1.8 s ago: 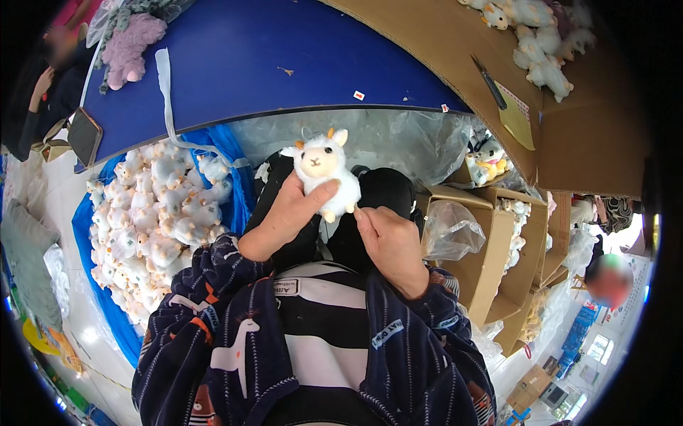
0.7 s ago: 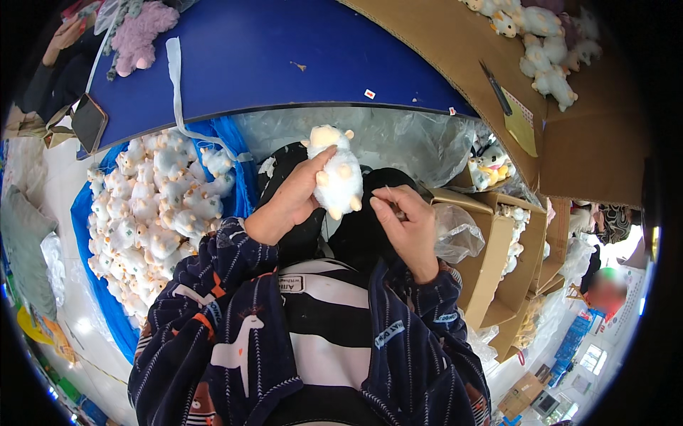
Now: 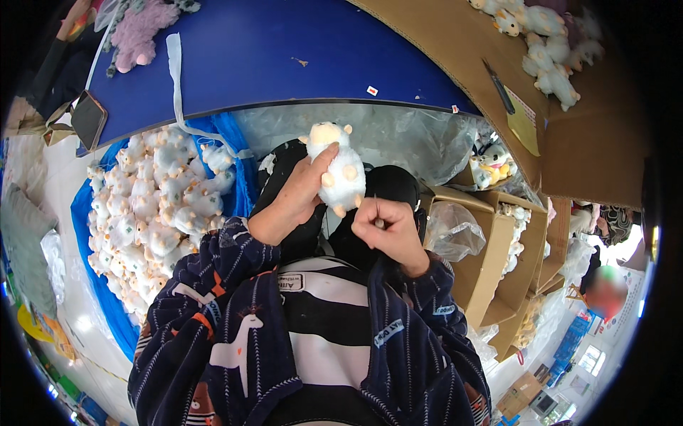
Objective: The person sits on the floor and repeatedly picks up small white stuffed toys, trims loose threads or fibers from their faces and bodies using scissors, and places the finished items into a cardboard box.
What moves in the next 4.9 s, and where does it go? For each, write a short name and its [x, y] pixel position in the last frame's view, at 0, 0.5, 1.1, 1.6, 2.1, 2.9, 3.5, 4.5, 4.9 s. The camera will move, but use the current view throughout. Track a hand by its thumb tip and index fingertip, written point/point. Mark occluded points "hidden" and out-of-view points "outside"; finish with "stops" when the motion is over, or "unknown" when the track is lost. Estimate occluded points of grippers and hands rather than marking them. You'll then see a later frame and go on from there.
white plush lamb with orange horns: [336, 167] [338, 168] [339, 165] [338, 164] [327, 163] [333, 162] [338, 163] [327, 160] [311, 160]
black thread snips: [499, 88] [499, 88] [499, 88] [499, 88] [499, 88] [413, 166] [362, 183] [510, 101] [510, 101]
thin metal needle tool: [378, 213] [375, 202] [377, 202] [385, 204] hidden hidden hidden hidden [363, 209]
left hand: [333, 146]/[345, 155] [336, 150]/[347, 154] [340, 149]/[348, 152] [334, 144]/[346, 152] [319, 140]/[340, 147] [321, 134]/[344, 140] [325, 135]/[348, 145] [310, 144]/[338, 144] [313, 162]/[320, 144]
right hand: [356, 220]/[361, 222] [355, 194]/[358, 196] [357, 188]/[364, 186] [363, 192]/[369, 185] [488, 107]/[494, 98] [442, 155]/[447, 130] [376, 200]/[376, 176] [356, 191]/[348, 174] [336, 210]/[357, 176]

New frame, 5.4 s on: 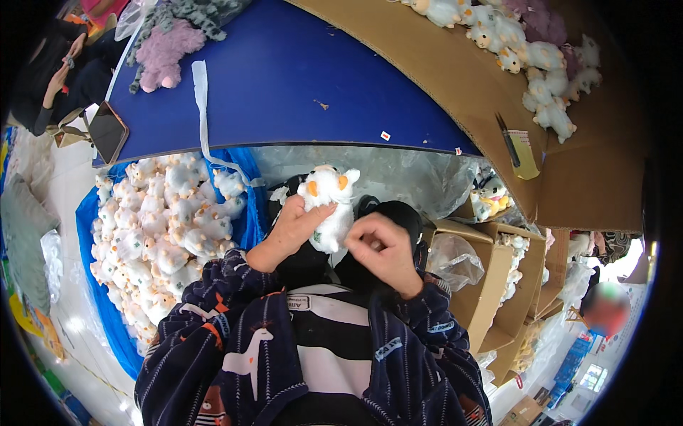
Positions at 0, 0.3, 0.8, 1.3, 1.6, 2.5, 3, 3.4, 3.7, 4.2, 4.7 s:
white plush lamb with orange horns: [328, 207] [335, 209] [342, 218] [340, 206] [332, 212] stops
black thread snips: [508, 141] [508, 141] [508, 141] [508, 141] [508, 141] [501, 130] [457, 184] [378, 199] [370, 201] stops
thin metal needle tool: [377, 243] hidden hidden hidden hidden [507, 129] hidden hidden hidden [369, 196] [366, 197]
left hand: [332, 207]/[338, 196] [337, 220]/[338, 194] [344, 228]/[346, 196] [351, 232]/[337, 174] [339, 210]/[335, 180] [328, 196]/[329, 176] [330, 194]/[334, 176] [329, 193]/[336, 177] [330, 191]/[337, 175] [333, 193]/[340, 177] [336, 194]/[342, 177]
right hand: [350, 242]/[356, 229] [364, 228]/[367, 215] [384, 215]/[378, 219] [360, 227]/[364, 221] [351, 225]/[355, 219] [501, 141]/[507, 140] [452, 190]/[460, 168] [389, 212]/[392, 193] [384, 214]/[385, 194] [380, 213]/[381, 194] [377, 215]/[378, 194]

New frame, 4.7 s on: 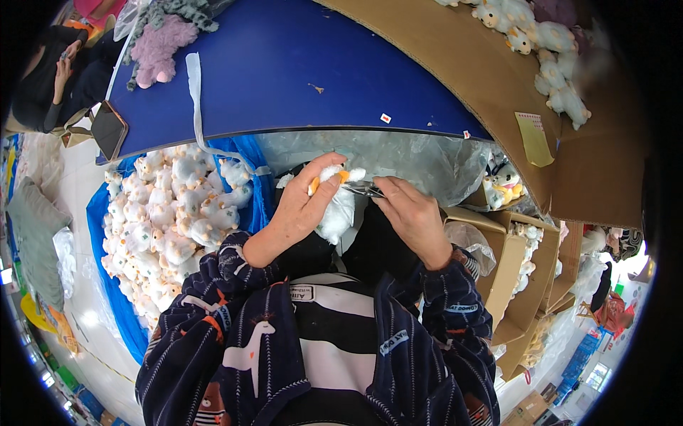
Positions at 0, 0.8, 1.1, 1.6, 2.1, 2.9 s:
white plush lamb with orange horns: [336, 201] [337, 202] [335, 201] [324, 185] [312, 182] hidden
black thread snips: [367, 191] [368, 196] [365, 201] [525, 128] [530, 137] hidden
thin metal needle tool: [368, 183] hidden hidden [528, 120] [519, 115] [505, 108]
left hand: [336, 180]/[343, 163] [338, 178]/[344, 163] [336, 176]/[342, 160] [318, 158]/[320, 141] [307, 170]/[300, 141] [310, 94]/[330, 54]
right hand: [381, 202]/[380, 181] [376, 206]/[376, 186] [372, 212]/[372, 194] [518, 139]/[529, 131] [332, 184]/[336, 171] [505, 104]/[504, 98]

